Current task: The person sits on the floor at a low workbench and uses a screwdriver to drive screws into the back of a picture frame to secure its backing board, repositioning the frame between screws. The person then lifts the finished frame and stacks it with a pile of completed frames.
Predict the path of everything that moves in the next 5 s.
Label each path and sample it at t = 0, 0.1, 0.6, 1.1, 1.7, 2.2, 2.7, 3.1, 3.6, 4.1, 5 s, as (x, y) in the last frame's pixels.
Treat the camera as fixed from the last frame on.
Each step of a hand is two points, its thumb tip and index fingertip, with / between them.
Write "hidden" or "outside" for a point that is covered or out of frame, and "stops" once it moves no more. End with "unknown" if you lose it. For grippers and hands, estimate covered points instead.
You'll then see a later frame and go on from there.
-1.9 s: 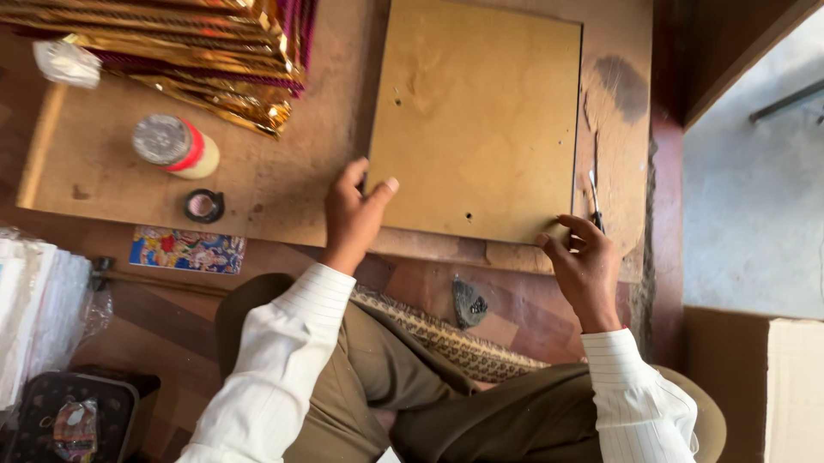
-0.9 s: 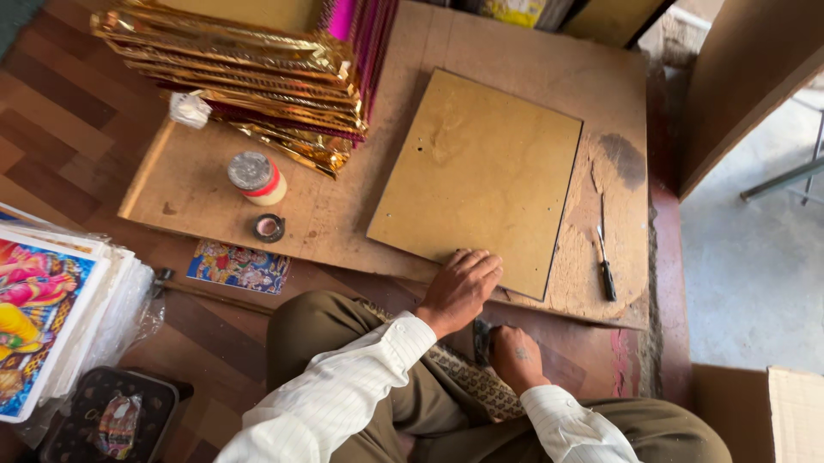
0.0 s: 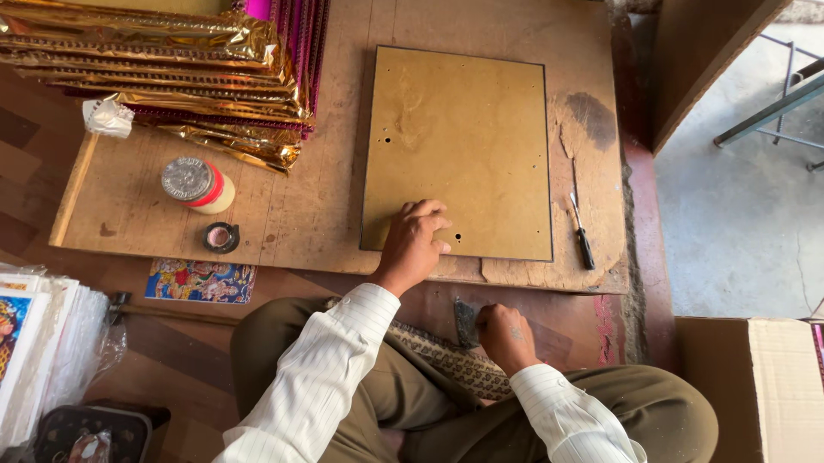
black-handled screwdriver: (582, 235) (582, 235) (582, 235) (582, 235) (582, 235) (582, 235) (582, 235) (582, 235) (631, 222) (496, 234) (486, 235)
left hand: (443, 245)/(447, 225) (444, 248)/(448, 227) (470, 275)/(469, 262) (464, 290)/(473, 292) (442, 247)/(448, 249) (449, 249)/(449, 246) (438, 252)/(449, 244) (439, 248)/(450, 244) (449, 232)/(450, 230) stops
right hand: (485, 325)/(479, 324) (485, 322)/(478, 321) (496, 278)/(491, 269) (473, 311)/(477, 291) (493, 272)/(494, 261) (499, 263)/(499, 255) (497, 258)/(497, 250) (576, 236)/(600, 226) (620, 221)/(636, 220) (500, 238)/(521, 205) (493, 238)/(500, 209)

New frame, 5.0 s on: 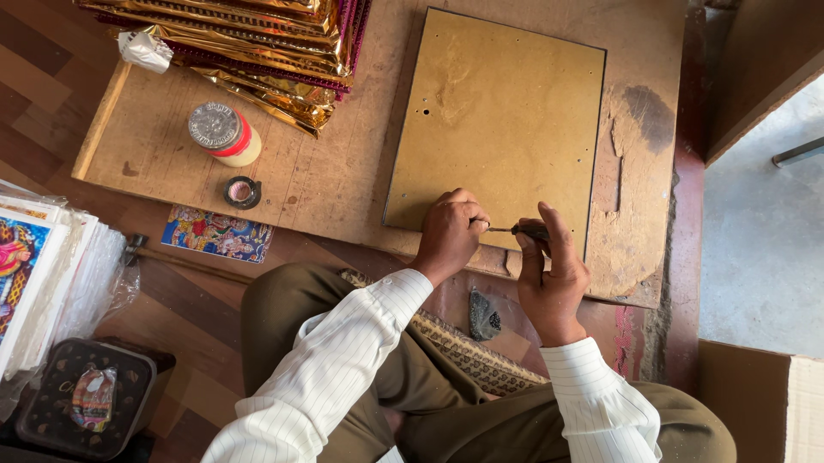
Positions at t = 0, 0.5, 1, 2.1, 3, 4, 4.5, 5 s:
black-handled screwdriver: (521, 230) (521, 227) (528, 210) (520, 203) (524, 210) stops
left hand: (484, 223)/(483, 225) (483, 223)/(482, 225) (500, 224)/(501, 220) (503, 224)/(506, 214) (507, 226)/(498, 223) (508, 223)/(507, 218) (509, 220)/(507, 217) (512, 222)/(511, 212)
right hand: (527, 235)/(542, 205) (525, 229)/(540, 203) (515, 206)/(540, 187) (509, 206)/(526, 198) (514, 200)/(535, 201) (523, 203)/(533, 195) (524, 206)/(524, 188) (527, 205)/(532, 200)

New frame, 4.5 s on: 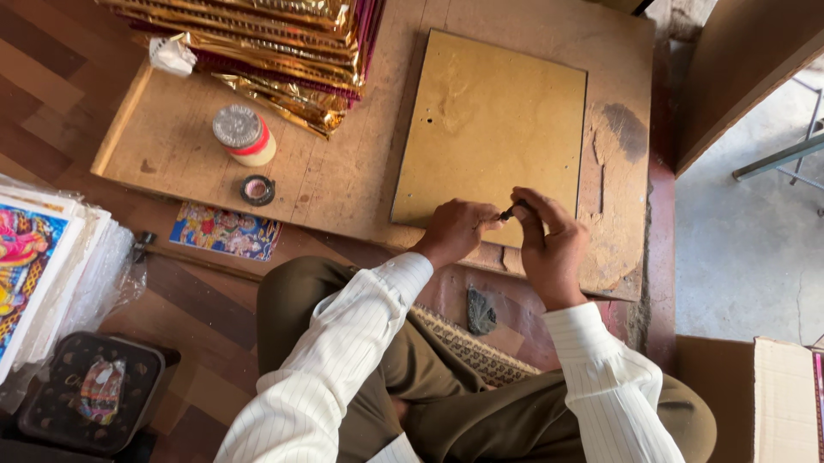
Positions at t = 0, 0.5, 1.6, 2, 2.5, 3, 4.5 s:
picture frame with tan backing board: (493, 138) (493, 138) (495, 141) (491, 143) (496, 156) (512, 147) (512, 147)
black-handled screwdriver: (512, 211) (514, 213) (597, 262) hidden hidden hidden (511, 320)
left hand: (502, 222)/(499, 220) (505, 223)/(504, 215) (421, 176)/(392, 157) (417, 166)/(386, 139) (467, 233)/(466, 208) (469, 291)/(482, 225) (457, 232)/(463, 231)
right hand: (518, 206)/(519, 190) (520, 206)/(525, 201) (628, 229)/(623, 224) (537, 263)/(535, 263) (491, 329)/(483, 323) (477, 327)/(479, 332) (524, 270)/(509, 265)

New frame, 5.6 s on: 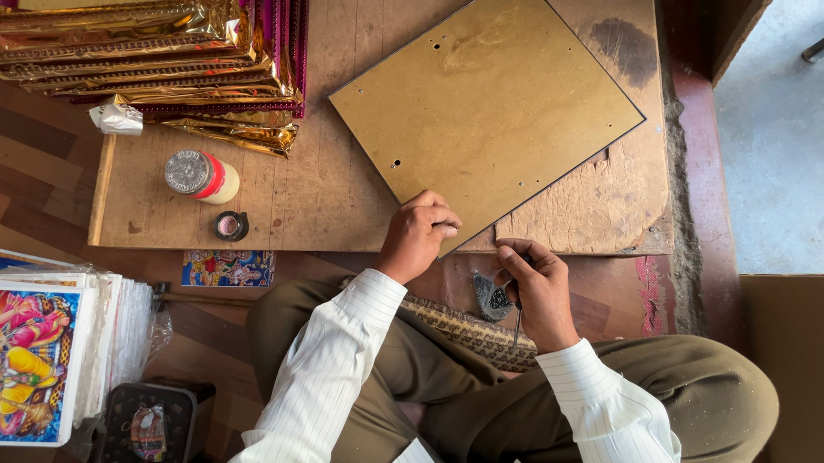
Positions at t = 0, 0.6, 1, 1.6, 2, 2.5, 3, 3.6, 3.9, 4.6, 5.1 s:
black-handled screwdriver: (519, 304) (523, 283) (525, 219) (503, 213) (486, 206) (471, 201) (474, 202) (476, 201) (482, 201) (475, 203) (480, 199)
left hand: (453, 230)/(456, 225) (457, 220)/(455, 222) (459, 219)/(457, 220) (458, 218)/(461, 214) (477, 223)/(478, 209) (475, 219)/(474, 213) (474, 219)/(474, 210) stops
right hand: (504, 251)/(499, 245) (538, 248)/(529, 228) (547, 189)/(542, 172) (499, 212)/(531, 165) (481, 203)/(498, 158) (483, 202)/(475, 163) (480, 203)/(473, 165) (478, 202)/(474, 172) (468, 203)/(481, 184) (484, 196)/(484, 176) (474, 196)/(485, 186)

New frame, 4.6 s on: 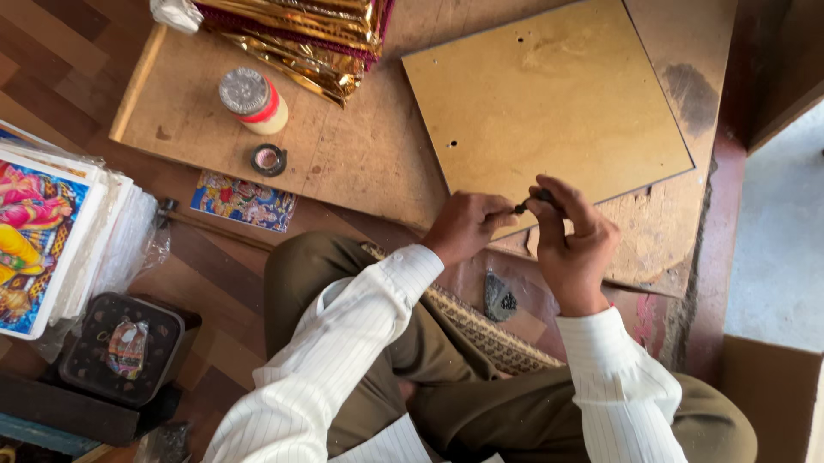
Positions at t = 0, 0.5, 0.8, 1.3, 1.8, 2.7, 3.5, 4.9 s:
left hand: (517, 218)/(510, 211) (516, 218)/(516, 208) (518, 218)/(516, 206) (517, 219)/(515, 208) (520, 219)/(517, 209) (517, 219)/(516, 206) (517, 219)/(517, 207) (462, 186)/(441, 159)
right hand: (537, 199)/(545, 180) (525, 197)/(540, 190) (539, 206)/(544, 187) (536, 200)/(542, 184) (533, 200)/(538, 183) (535, 198)/(550, 192) (534, 206)/(534, 194) (666, 153)/(672, 157)

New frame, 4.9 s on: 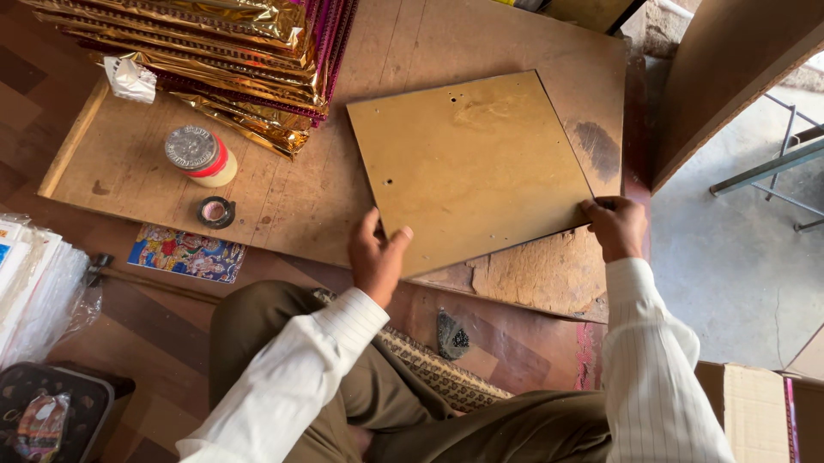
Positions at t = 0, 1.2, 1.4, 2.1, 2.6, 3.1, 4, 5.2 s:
black-handled screwdriver: hidden (506, 359) (504, 362) (516, 364) (487, 331) (514, 334) (515, 325) (484, 258)
left hand: (407, 232)/(387, 207) (436, 264)/(446, 262) (427, 253)/(439, 252) (443, 265)/(442, 258) (457, 312)/(459, 311) (442, 262)/(440, 263) (443, 255)/(446, 253) (449, 255)/(450, 255)
right hand: (581, 197)/(587, 200) (454, 335)/(458, 340) (454, 332)/(457, 332) (460, 332)/(461, 328) (466, 320)/(470, 313) (498, 303)/(498, 296) (527, 312)/(533, 289) (493, 263)/(498, 230)

